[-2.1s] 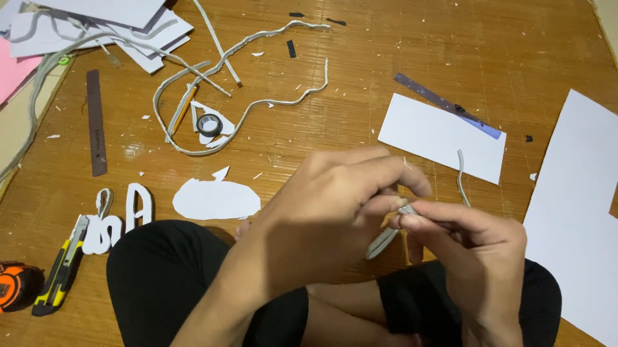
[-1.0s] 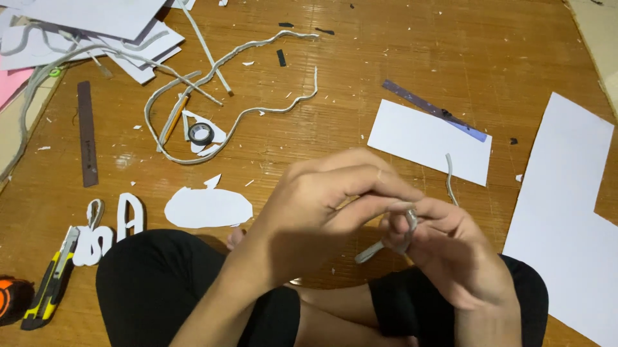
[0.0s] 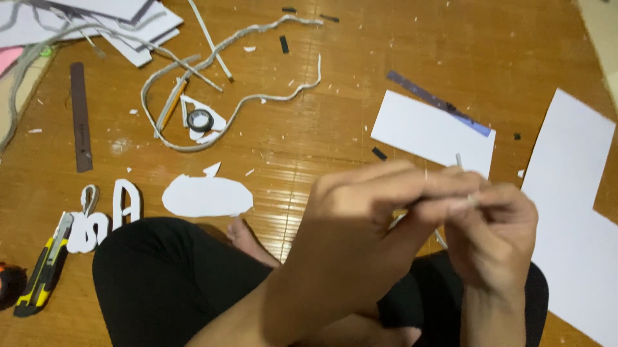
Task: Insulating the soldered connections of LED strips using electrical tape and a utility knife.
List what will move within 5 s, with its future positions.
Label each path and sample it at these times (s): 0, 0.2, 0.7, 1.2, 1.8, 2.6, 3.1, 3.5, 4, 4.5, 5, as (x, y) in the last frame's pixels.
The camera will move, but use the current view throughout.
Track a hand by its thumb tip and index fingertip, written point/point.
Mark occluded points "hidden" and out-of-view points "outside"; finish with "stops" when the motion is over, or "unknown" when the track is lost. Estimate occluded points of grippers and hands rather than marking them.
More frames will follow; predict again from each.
grey-white flexible LED strip: (439, 238) (439, 236) (445, 239) (448, 237) (446, 233) (421, 242) (418, 240) (415, 240) (392, 247) (384, 251) (386, 247)
left hand: (455, 210)/(472, 191) (453, 198)/(471, 185) (453, 202)/(467, 192) (448, 204)/(463, 193) (439, 204)/(449, 196) (424, 195)/(434, 192) (417, 203)/(433, 197) (411, 206)/(422, 207) (409, 190)/(412, 196) (394, 186)/(398, 175) (390, 178)/(394, 173)
right hand: (461, 214)/(478, 204) (459, 204)/(480, 193) (454, 208)/(480, 201) (452, 211)/(476, 201) (444, 212)/(459, 198) (437, 213)/(448, 188) (436, 220)/(449, 199) (430, 222)/(441, 206) (422, 216)/(430, 198) (409, 213)/(413, 188) (400, 209)/(405, 184)

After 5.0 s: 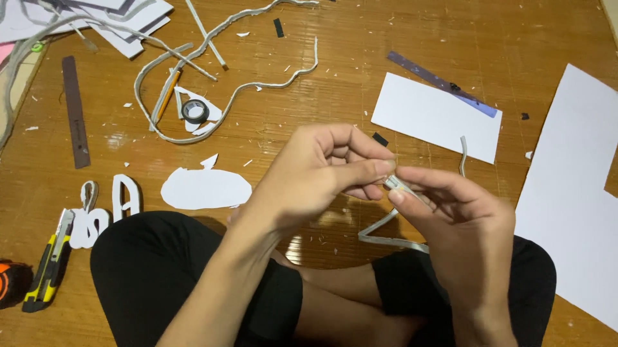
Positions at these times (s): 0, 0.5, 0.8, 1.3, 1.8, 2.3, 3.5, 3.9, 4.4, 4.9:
grey-white flexible LED strip: (382, 240) (384, 236) (384, 238) (381, 239) (373, 237) (341, 229) (368, 213) (406, 267) (405, 276) (399, 274)
left hand: (385, 168)/(389, 163) (383, 161)/(386, 148) (383, 161)/(385, 149) (355, 136)/(359, 136) (371, 183)/(377, 174) (216, 110)/(216, 112) (374, 166)/(380, 146) (390, 176)/(393, 158) (412, 199)/(425, 180) (413, 200)/(429, 189)
right hand: (397, 200)/(403, 174) (395, 188)/(399, 163) (391, 187)/(407, 154) (383, 186)/(392, 168) (375, 184)/(388, 164) (452, 166)/(460, 169) (415, 195)/(382, 172) (408, 204)/(380, 192) (415, 216)/(403, 205) (419, 211)/(404, 205)

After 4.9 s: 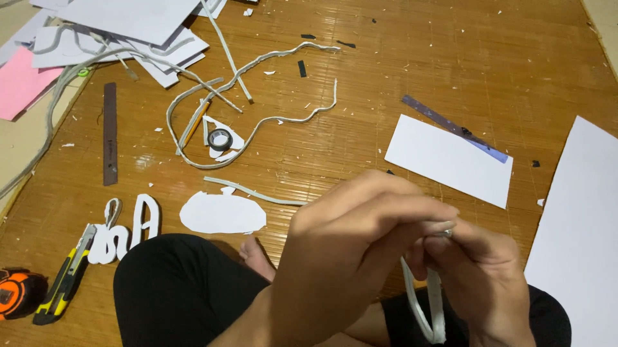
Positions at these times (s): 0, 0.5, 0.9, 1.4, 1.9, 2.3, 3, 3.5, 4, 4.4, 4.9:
grey-white flexible LED strip: (413, 301) (428, 306) (430, 307) (371, 251) (371, 254) (373, 251) (371, 259) (377, 258) (375, 252) (375, 248) (400, 211)
left hand: (430, 230)/(445, 221) (415, 219)/(426, 217) (409, 211)/(417, 208) (398, 209)/(402, 204) (386, 200)/(389, 195) (390, 202)/(395, 192) (397, 202)/(403, 190) (400, 205)/(405, 196) (376, 185)/(386, 177) (396, 202)/(400, 200) (395, 206)/(392, 208)
right hand: (433, 243)/(418, 236) (427, 242)/(411, 225) (423, 238)/(403, 225) (410, 234)/(393, 228) (402, 227)/(381, 226) (400, 226)/(380, 220) (400, 229)/(391, 220) (404, 225)/(397, 211) (405, 214)/(385, 206) (405, 220)/(385, 224) (400, 225)/(377, 225)

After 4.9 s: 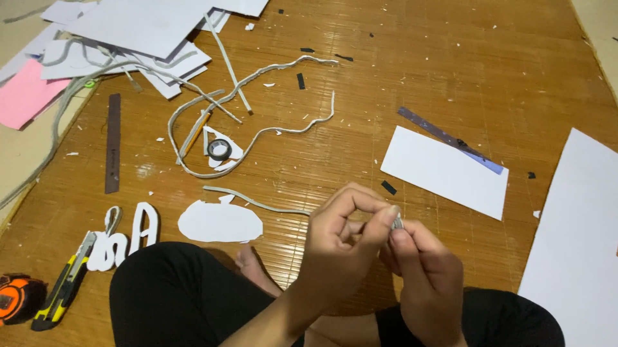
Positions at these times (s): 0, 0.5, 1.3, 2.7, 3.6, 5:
grey-white flexible LED strip: (397, 224) (394, 224) (362, 264) (369, 265) stops
roll of black electrical tape: (219, 149) (219, 149) (219, 149) (359, 228) (352, 219) (378, 217)
left hand: (392, 219)/(388, 221) (385, 219)/(382, 219) (369, 201)/(364, 175) (367, 248)/(365, 223) (359, 234)/(360, 221) (362, 235)/(371, 211)
right hand: (397, 237)/(375, 237) (394, 234)/(371, 233) (377, 218)/(364, 231) (369, 229)/(377, 213) (376, 217)/(371, 216) (380, 232)/(384, 208)

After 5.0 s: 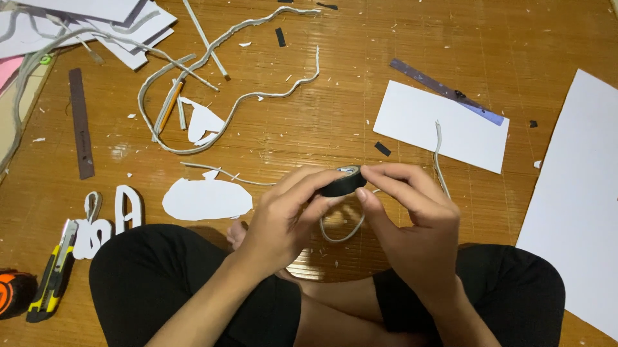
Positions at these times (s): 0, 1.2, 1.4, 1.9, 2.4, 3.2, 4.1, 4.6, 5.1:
roll of black electrical tape: (342, 182) (337, 183) (338, 185) (345, 193) (337, 188) (344, 189) (344, 194) (338, 191) (351, 192)
left hand: (339, 202)/(347, 176) (336, 202)/(346, 178) (336, 207)/(345, 176) (344, 205)/(353, 188) (340, 200)/(344, 181) (342, 206)/(350, 181) (337, 208)/(346, 185) (335, 209)/(339, 190) (350, 212)/(348, 196)
right hand: (359, 198)/(362, 171) (361, 195)/(369, 180) (364, 192)/(371, 181) (368, 199)/(382, 178) (352, 192)/(362, 167) (361, 189)/(375, 188) (357, 189)/(357, 190) (353, 191)/(356, 170) (370, 183)/(375, 177)

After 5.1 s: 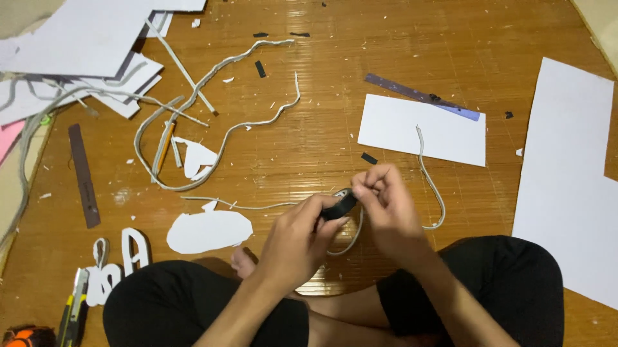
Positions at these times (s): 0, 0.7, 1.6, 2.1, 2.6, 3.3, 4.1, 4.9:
grey-white flexible LED strip: (353, 241) (353, 241) (353, 241) (353, 241) (367, 220) (346, 230) (351, 228) (374, 261)
roll of black electrical tape: (339, 204) (338, 202) (366, 211) (350, 223) (311, 194) (305, 187) (322, 204) (328, 213)
left hand: (341, 223)/(337, 208) (343, 224)/(341, 204) (364, 237)/(358, 199) (343, 236)/(351, 234) (316, 203)/(323, 207) (314, 196)/(319, 192) (330, 231)/(316, 186) (335, 244)/(345, 192)
right hand: (358, 193)/(363, 187) (357, 196)/(353, 192) (375, 192)/(364, 191) (399, 178)/(390, 177) (414, 154)/(416, 149) (367, 192)/(346, 185) (377, 197)/(352, 188) (372, 208)/(344, 192)

